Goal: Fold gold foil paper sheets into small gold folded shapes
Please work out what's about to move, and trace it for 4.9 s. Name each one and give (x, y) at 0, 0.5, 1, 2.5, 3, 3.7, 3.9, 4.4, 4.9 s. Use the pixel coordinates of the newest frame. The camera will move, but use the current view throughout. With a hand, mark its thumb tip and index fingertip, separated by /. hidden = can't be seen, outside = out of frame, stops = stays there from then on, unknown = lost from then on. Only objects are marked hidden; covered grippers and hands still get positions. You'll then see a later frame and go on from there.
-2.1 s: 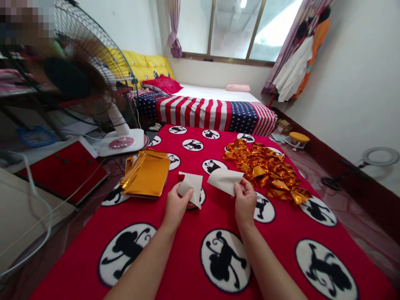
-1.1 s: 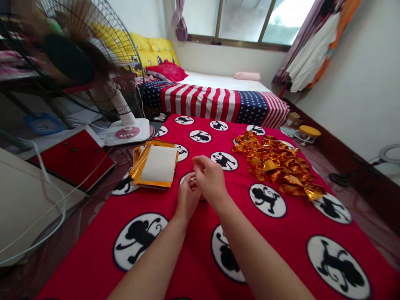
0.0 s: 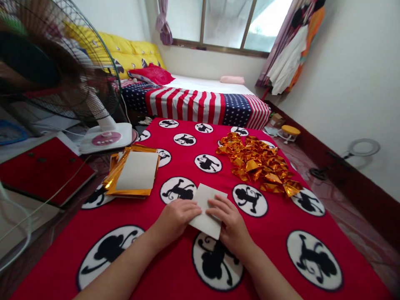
gold foil sheet with white back: (208, 210) (198, 208) (202, 209) (200, 193) (199, 194) (197, 198) stops
left hand: (192, 214)/(204, 213) (190, 218)/(195, 222) (190, 206)/(186, 210) (192, 186)/(191, 187) (190, 186)/(190, 186) (186, 190)/(187, 191) (185, 191)/(184, 191) (187, 193)/(187, 193) (193, 201)/(187, 194)
right hand: (217, 220)/(205, 213) (211, 217)/(207, 222) (213, 207)/(214, 204) (210, 187)/(210, 195) (211, 188)/(212, 197) (208, 192)/(207, 197) (209, 193)/(208, 198) (208, 193)/(207, 196) (210, 194)/(207, 193)

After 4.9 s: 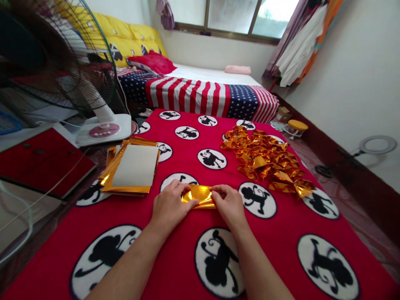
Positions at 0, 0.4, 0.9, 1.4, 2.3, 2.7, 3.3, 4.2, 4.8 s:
gold foil sheet with white back: (199, 196) (200, 196) (197, 196) (201, 196) (199, 197) (199, 197) (200, 197) (191, 193) (203, 189)
left hand: (195, 200)/(190, 191) (199, 202)/(190, 191) (192, 203)/(190, 192) (189, 200)/(189, 191) (190, 192)/(182, 185) (190, 194)/(182, 184) (189, 194)/(182, 183) (190, 176)/(188, 177) (202, 197)/(200, 197)
right hand: (214, 192)/(211, 191) (204, 201)/(210, 192) (200, 204)/(200, 188) (164, 234)/(192, 190) (180, 240)/(199, 199) (178, 233)/(199, 197) (208, 203)/(221, 185) (198, 194)/(200, 190) (212, 184)/(212, 184)

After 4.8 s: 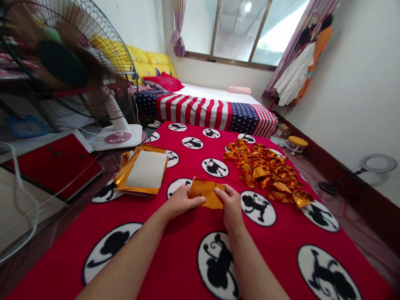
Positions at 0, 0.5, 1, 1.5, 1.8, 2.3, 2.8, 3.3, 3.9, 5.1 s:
gold foil sheet with white back: (207, 193) (200, 179) (207, 182) (208, 183) (215, 181) (207, 181) (203, 179) (201, 178) (204, 177) (200, 190)
left hand: (206, 200)/(203, 201) (202, 188)/(198, 191) (206, 195)/(204, 193) (200, 194)/(198, 196) (195, 186)/(194, 189) (207, 192)/(203, 195) (204, 190)/(200, 195) (209, 195)/(207, 195) (193, 182)/(193, 192) (193, 182)/(191, 176)
right hand: (215, 188)/(215, 189) (220, 185)/(215, 184) (206, 190)/(209, 196) (209, 189)/(213, 197) (214, 187)/(218, 196) (205, 190)/(208, 197) (214, 187)/(218, 196) (212, 188)/(214, 194) (214, 188)/(217, 197) (213, 189)/(216, 178)

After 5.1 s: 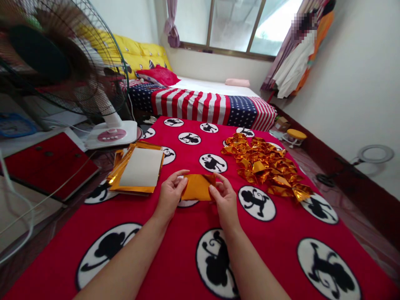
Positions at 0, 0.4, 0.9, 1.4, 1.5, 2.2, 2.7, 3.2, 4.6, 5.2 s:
left hand: (190, 179)/(189, 172) (190, 179)/(189, 173) (190, 179)/(189, 172) (184, 176)/(191, 176) (183, 176)/(188, 173) (188, 181)/(186, 164) (183, 181)/(185, 166) (191, 193)/(201, 178) (191, 195)/(190, 192) (190, 190)/(187, 196)
right hand: (211, 185)/(215, 174) (211, 186)/(216, 172) (210, 187)/(211, 184) (214, 192)/(212, 193) (215, 192)/(211, 192) (216, 201)/(206, 200) (223, 197)/(214, 193) (222, 194)/(216, 189) (214, 196)/(215, 200) (215, 196)/(215, 200)

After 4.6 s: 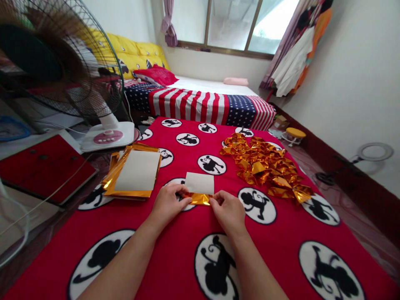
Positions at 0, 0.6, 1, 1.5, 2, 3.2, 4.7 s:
left hand: (189, 199)/(189, 195) (188, 193)/(185, 199) (188, 195)/(184, 199) (186, 193)/(183, 199) (187, 193)/(183, 199) (192, 196)/(188, 196) (180, 199)/(184, 196)

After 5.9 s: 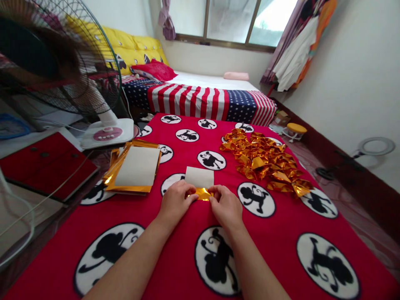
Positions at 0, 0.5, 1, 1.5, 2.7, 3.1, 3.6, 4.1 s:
gold foil sheet with white back: (199, 182) (199, 184) (199, 184) (200, 184) (206, 183) (198, 190) stops
left hand: (196, 195)/(196, 194) (194, 195)/(195, 193) (192, 196)/(195, 193) (190, 186)/(189, 187) (197, 187)/(190, 169) (194, 185)/(193, 179) (196, 192)/(196, 181) (195, 188)/(195, 188)
right hand: (213, 197)/(210, 192) (211, 197)/(210, 193) (214, 197)/(209, 193) (213, 190)/(215, 191) (218, 182)/(220, 176) (207, 190)/(208, 182) (204, 194)/(203, 184) (205, 190)/(204, 187)

